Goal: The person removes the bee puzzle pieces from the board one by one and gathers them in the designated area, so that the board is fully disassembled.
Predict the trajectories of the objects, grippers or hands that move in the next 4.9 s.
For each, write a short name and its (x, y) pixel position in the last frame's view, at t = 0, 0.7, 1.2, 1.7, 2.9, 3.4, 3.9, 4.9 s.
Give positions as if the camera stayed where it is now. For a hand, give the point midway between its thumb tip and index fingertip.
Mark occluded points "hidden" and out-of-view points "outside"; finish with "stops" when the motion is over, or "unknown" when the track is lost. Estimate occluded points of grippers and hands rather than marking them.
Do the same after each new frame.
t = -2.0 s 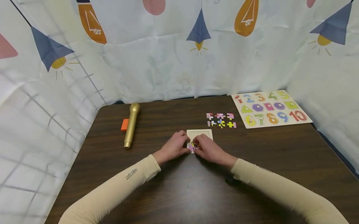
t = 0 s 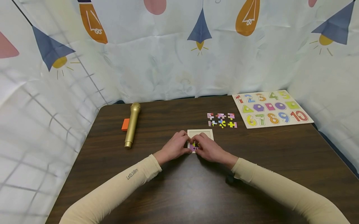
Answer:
pink and yellow corner puzzle piece: (193, 147) (192, 148) (194, 147) (196, 147) (214, 131) stops
right hand: (188, 148) (188, 149) (188, 149) (190, 149) (209, 133) (209, 133) (203, 136) (192, 152)

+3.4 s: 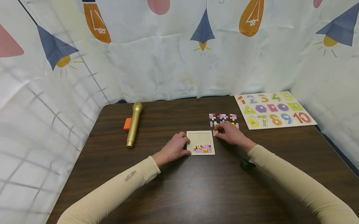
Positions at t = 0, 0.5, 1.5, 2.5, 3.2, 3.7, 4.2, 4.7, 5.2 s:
pink puzzle piece with bee stripes: (199, 149) (199, 149) (199, 150) (200, 149) (200, 149) (200, 149) (200, 149) (215, 135) (225, 132)
right hand: (211, 134) (205, 137) (193, 152) (192, 152) (192, 152) (192, 152) (193, 151) (208, 136) (219, 133)

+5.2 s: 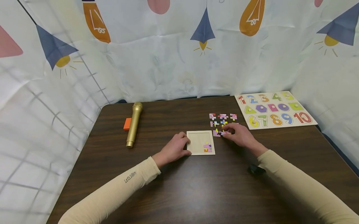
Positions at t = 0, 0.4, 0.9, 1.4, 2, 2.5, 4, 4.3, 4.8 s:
right hand: (219, 133) (221, 134) (221, 133) (221, 133) (221, 133) (211, 138) (201, 152) stops

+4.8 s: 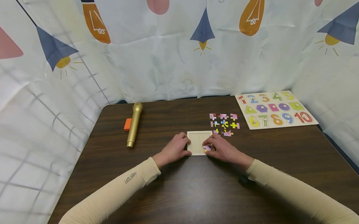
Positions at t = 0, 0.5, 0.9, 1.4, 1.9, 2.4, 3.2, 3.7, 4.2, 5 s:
pink and orange corner puzzle piece: (207, 149) (206, 148) (208, 147) (209, 147) (211, 147) (231, 134) (240, 133) stops
right hand: (199, 151) (199, 151) (200, 151) (201, 151) (203, 149) (223, 136) (233, 134) stops

